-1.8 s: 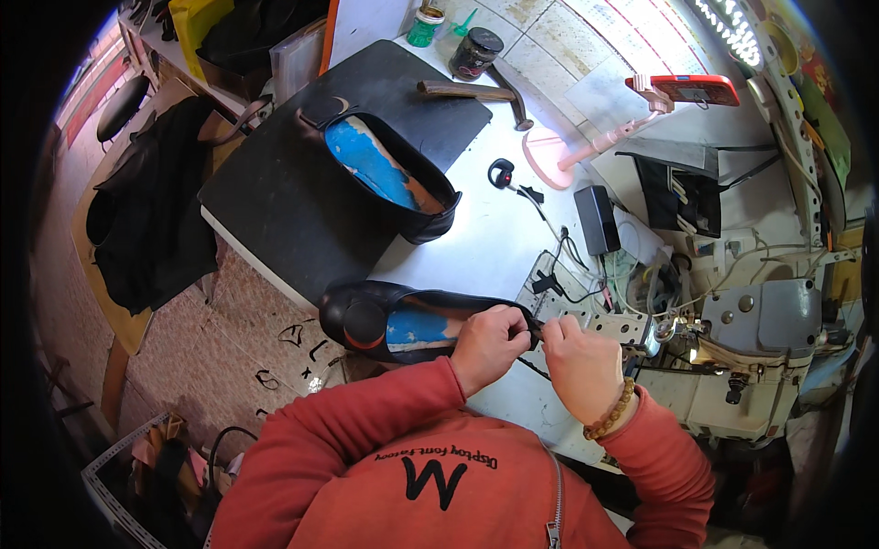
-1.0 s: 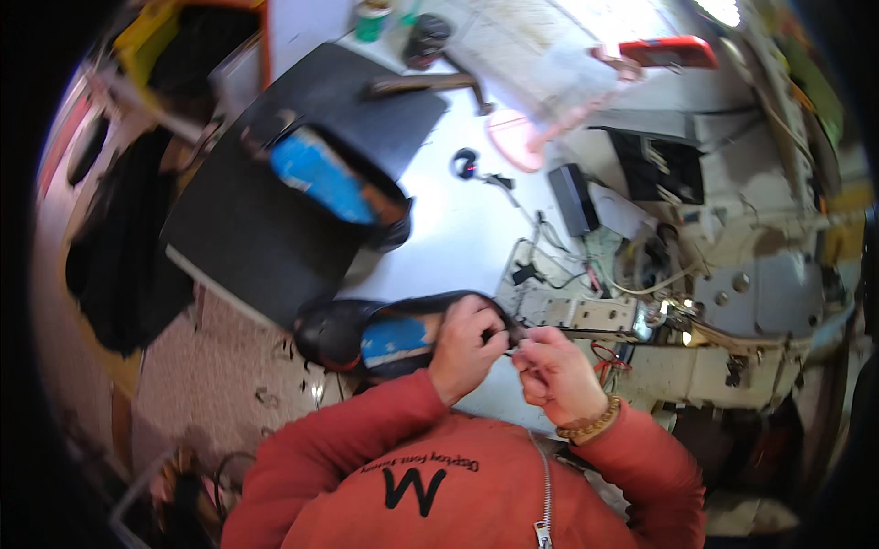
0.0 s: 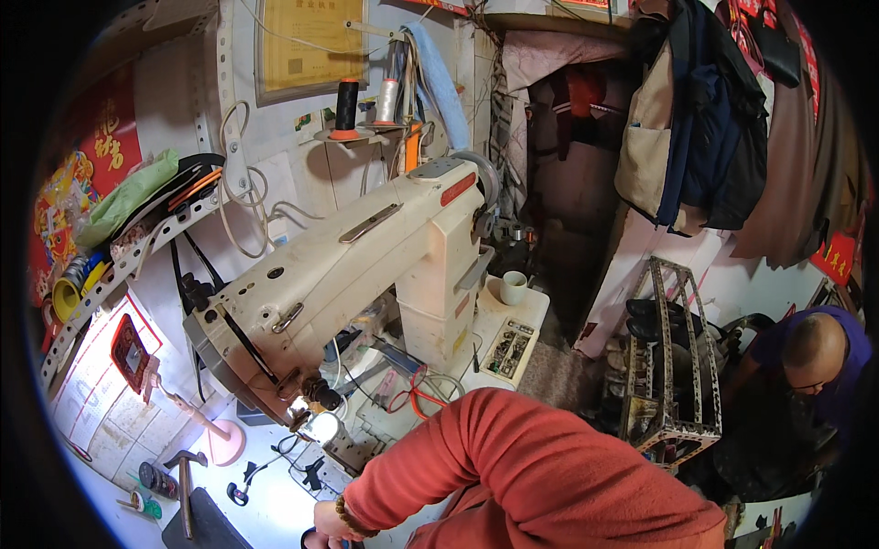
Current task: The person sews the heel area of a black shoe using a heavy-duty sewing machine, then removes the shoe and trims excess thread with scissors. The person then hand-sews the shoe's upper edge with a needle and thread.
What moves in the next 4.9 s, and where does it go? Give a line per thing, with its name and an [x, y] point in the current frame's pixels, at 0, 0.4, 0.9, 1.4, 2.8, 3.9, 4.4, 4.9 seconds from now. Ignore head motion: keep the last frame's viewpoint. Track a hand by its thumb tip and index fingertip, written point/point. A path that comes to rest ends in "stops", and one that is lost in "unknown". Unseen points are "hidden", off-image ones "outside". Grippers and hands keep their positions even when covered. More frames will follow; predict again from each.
black shoe with blue insole: [309, 539] outside outside outside stops
left hand: [337, 534]/[330, 530] [332, 535]/[333, 533] [311, 526]/[316, 531] [327, 541]/[298, 539] [403, 514]/[378, 500] [498, 404]/[480, 374] [519, 391]/[501, 370] [488, 307]/[481, 296]
right hand: [334, 538]/[329, 535] [350, 537]/[344, 538] [379, 508]/[371, 493] [406, 491]/[388, 482] [467, 391]/[475, 370] [474, 401]/[467, 380] [517, 415]/[498, 396] [562, 347]/[561, 347]

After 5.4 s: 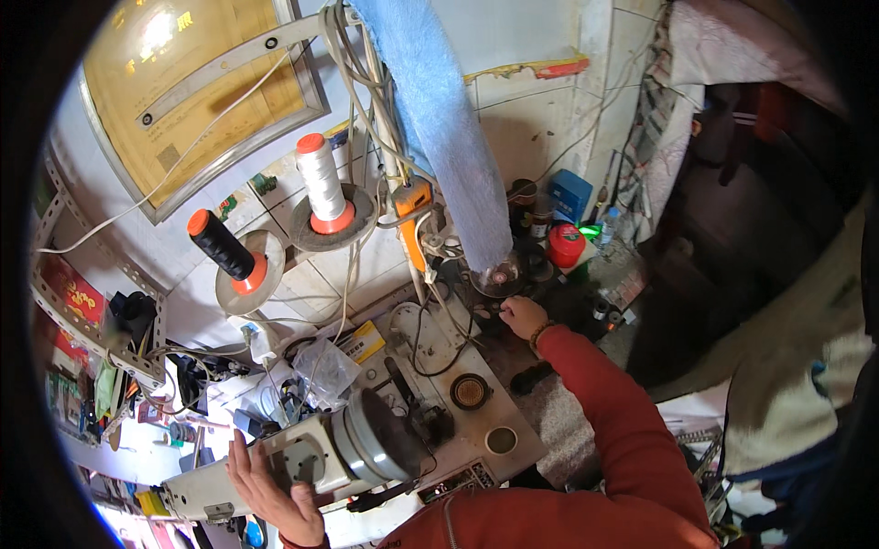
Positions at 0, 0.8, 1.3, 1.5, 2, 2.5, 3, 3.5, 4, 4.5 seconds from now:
steel gooseneck kettle: [496, 276] [496, 276] [514, 269] [512, 274] [561, 332] [616, 538] outside outside outside outside
left hand: [300, 476]/[254, 440] [285, 475]/[252, 445] [287, 471]/[261, 450] [289, 469]/[260, 448] [321, 480]/[269, 419] [322, 477]/[292, 397] [307, 427]/[293, 367] [308, 414]/[291, 346] [310, 409]/[290, 336] [306, 420]/[287, 344]
right hand: [502, 313]/[505, 308] [511, 294]/[518, 295] [530, 238]/[524, 242] [536, 236]/[529, 243] [608, 328]/[600, 325] outside/[651, 543] outside outside outside outside

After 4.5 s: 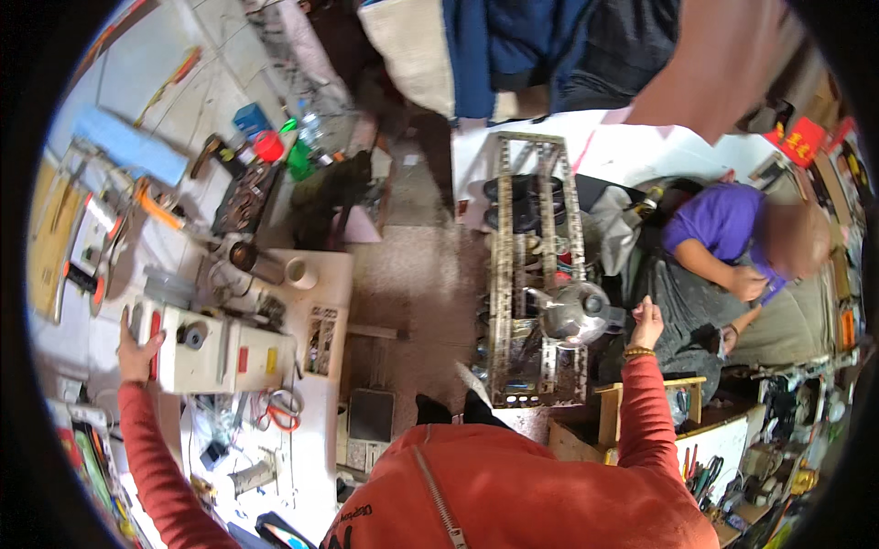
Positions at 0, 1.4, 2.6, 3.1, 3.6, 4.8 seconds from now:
right hand: [647, 296]/[640, 310] [427, 429]/[441, 430] [439, 432]/[448, 435] [404, 424]/[419, 429] [388, 422]/[405, 424] [442, 427]/[447, 431]

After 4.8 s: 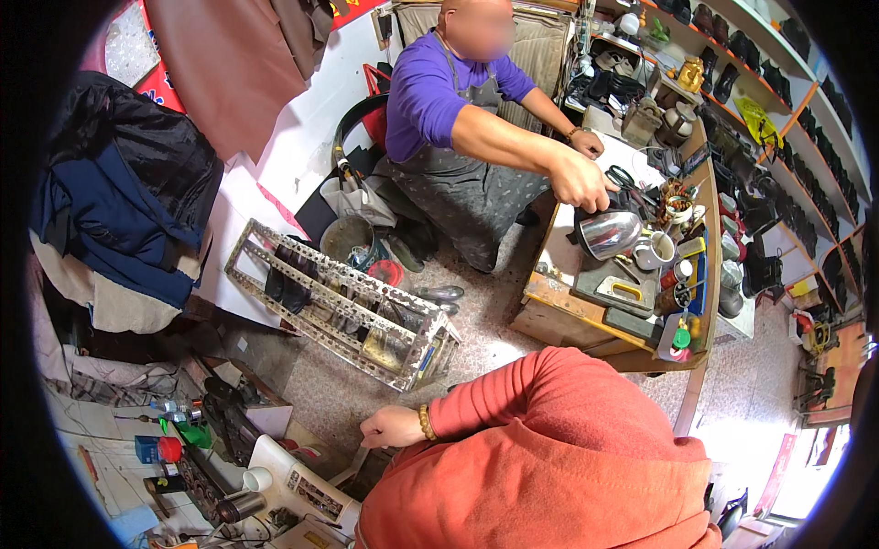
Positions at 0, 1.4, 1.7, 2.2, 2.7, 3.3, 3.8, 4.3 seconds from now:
right hand: [364, 444]/[378, 442] [360, 448]/[375, 445] [358, 450]/[375, 448] [373, 443]/[386, 444] [366, 461]/[376, 461] [369, 464]/[379, 463] [366, 472]/[379, 468] [365, 474]/[381, 467]

